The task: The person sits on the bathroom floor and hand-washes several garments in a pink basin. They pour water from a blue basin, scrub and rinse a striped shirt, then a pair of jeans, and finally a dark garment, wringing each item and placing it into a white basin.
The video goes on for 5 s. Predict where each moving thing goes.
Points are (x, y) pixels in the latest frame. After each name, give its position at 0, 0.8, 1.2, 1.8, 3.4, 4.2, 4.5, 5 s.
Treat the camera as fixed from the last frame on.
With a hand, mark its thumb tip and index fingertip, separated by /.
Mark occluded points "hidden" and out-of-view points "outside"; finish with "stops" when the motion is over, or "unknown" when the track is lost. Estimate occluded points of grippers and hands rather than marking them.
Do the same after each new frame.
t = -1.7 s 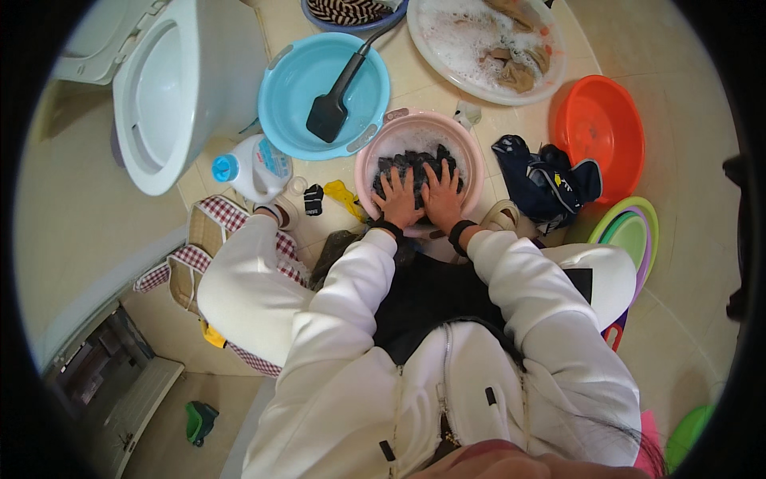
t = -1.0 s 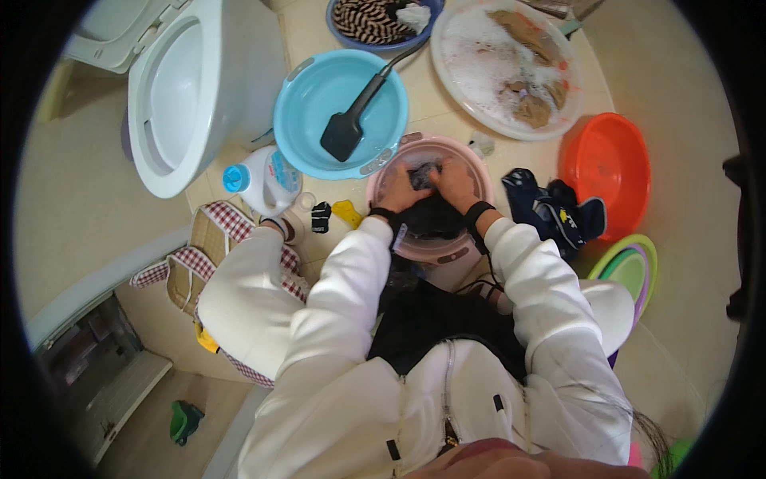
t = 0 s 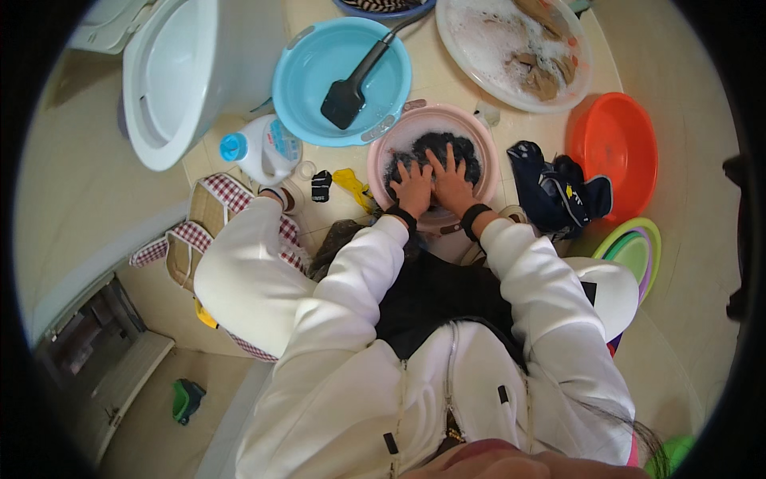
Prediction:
small light green basin: (630, 257) (630, 257) (630, 257) (624, 268) (561, 22) (539, 44) (544, 66) (539, 127)
left hand: (427, 187)/(425, 170) (405, 145)/(407, 126) (389, 148)/(392, 137) (393, 146)/(398, 140) (363, 143)/(373, 136) (366, 140)/(378, 132) (371, 143)/(381, 135) (372, 146)/(383, 138)
right hand: (428, 181)/(426, 154) (506, 101)/(506, 91) (638, 213)/(639, 209) (624, 239)/(625, 233) (588, 44)/(614, 31) (583, 80)/(581, 82) (602, 110)/(600, 103) (611, 151)/(607, 136)

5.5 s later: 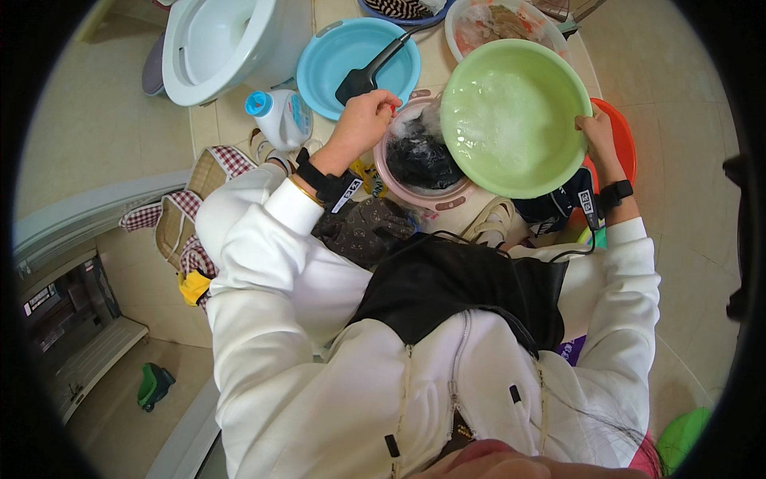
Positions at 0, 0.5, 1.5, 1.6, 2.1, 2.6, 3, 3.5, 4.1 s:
wet black garment: (423, 156) (423, 156) (423, 156) (423, 156) (423, 156) (423, 156) (432, 159) (433, 189) (437, 144)
small light green basin: (516, 117) (507, 111) (477, 71) (484, 72) (602, 97) (605, 158) stops
right hand: (578, 118)/(574, 111) (561, 96)/(555, 71) (519, 107)/(498, 73) (526, 105)/(508, 70) (623, 142)/(625, 139) (608, 170)/(614, 172) (442, 144)/(452, 120) (433, 171)/(434, 167) (417, 147)/(425, 146)

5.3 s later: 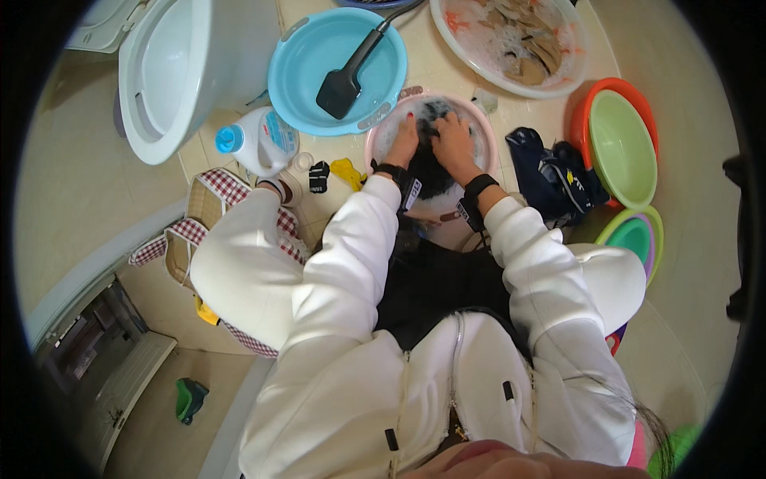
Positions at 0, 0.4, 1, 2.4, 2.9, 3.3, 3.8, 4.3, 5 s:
wet black garment: (429, 153) (427, 147) (433, 187) (436, 151) (432, 172) (437, 155) (450, 181) (435, 176) (423, 181)
left hand: (412, 118)/(413, 118) (404, 150)/(404, 142) (432, 168)/(432, 166) (399, 182)/(381, 157) (423, 175)/(423, 161) (427, 162)/(419, 132) (436, 178)/(444, 142) (415, 189)/(456, 166) (364, 167)/(377, 129)
right hand: (436, 139)/(436, 131) (431, 160)/(438, 141) (436, 169)/(437, 168) (433, 179)/(433, 151) (433, 156)/(432, 155) (444, 119)/(447, 126) (471, 151)/(471, 145) (436, 161)/(438, 123) (466, 174)/(470, 130)

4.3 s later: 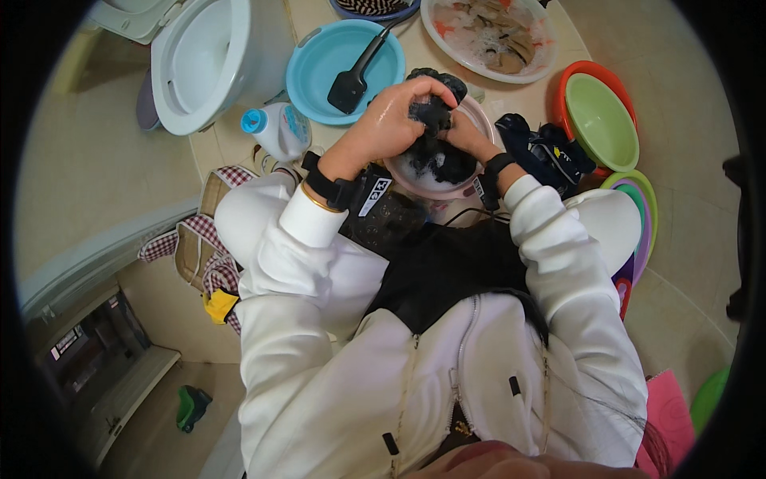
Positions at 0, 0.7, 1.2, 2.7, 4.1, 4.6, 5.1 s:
wet black garment: (433, 123) (424, 134) (428, 141) (475, 118) (574, 60) (460, 102) (437, 131)
left hand: (418, 125)/(447, 102) (373, 139)/(383, 108) (400, 144)/(426, 103) (420, 146)/(420, 125) (496, 155)/(464, 56) (439, 141)/(419, 110) (446, 186)/(430, 148)
right hand: (434, 139)/(434, 108) (460, 136)/(459, 102) (444, 149)/(446, 125) (509, 91)/(493, 73) unknown

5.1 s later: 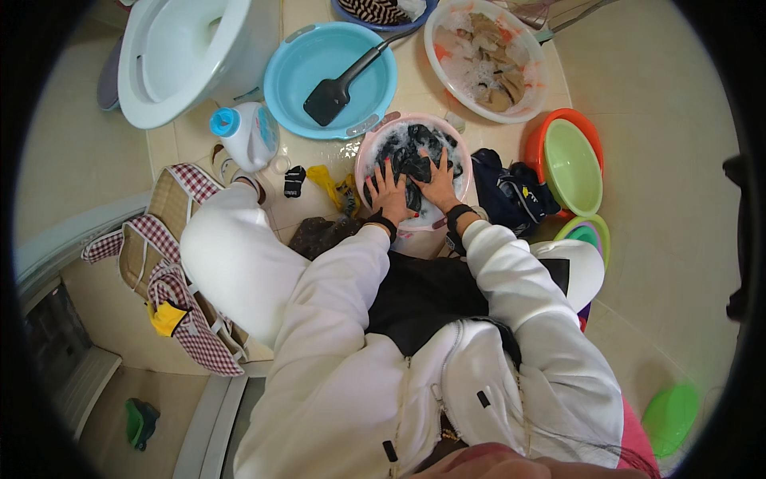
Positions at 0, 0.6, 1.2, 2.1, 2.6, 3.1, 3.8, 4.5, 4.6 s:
wet black garment: (413, 157) (403, 167) (435, 152) (510, 146) (444, 167) (467, 189) (459, 179) (451, 169) (447, 169)
left hand: (414, 214)/(403, 173) (397, 214)/(392, 210) (425, 177)/(411, 129) (444, 186)/(445, 163) (452, 174)/(456, 144) (499, 182)/(483, 153) (407, 133)/(408, 145) (427, 135)/(449, 142) (429, 135)/(451, 142)
right hand: (412, 180)/(421, 150) (412, 188)/(412, 180) (448, 139)/(452, 132) (677, 156)/(666, 117) (455, 179)/(459, 138) (476, 179)/(510, 113) (452, 172)/(467, 128) (448, 228)/(444, 214) (446, 219)/(442, 202)

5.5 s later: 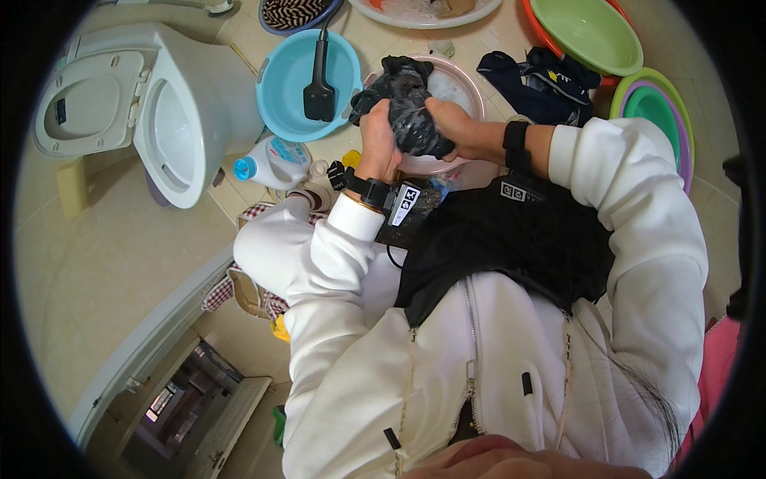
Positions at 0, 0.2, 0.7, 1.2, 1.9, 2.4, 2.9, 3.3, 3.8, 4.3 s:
wet black garment: (405, 108) (404, 106) (396, 127) (390, 133) (396, 113) (405, 97) (406, 109) (397, 123) (406, 93) (383, 121)
left hand: (387, 97)/(401, 94) (373, 93)/(392, 88) (376, 111)/(397, 109) (369, 128)/(379, 111) (371, 155)/(386, 126) (384, 135)/(373, 101) (371, 80)/(375, 70) (370, 76)/(390, 64) (379, 81)/(369, 84) (374, 93)/(397, 83)
right hand: (423, 102)/(415, 118) (409, 89)/(407, 109) (415, 122)/(386, 100) (432, 157)/(415, 133) (421, 32)/(395, 62) (426, 30)/(413, 34) (415, 48)/(409, 58) (393, 106)/(361, 53) (406, 38)/(409, 31) (377, 113)/(388, 108)

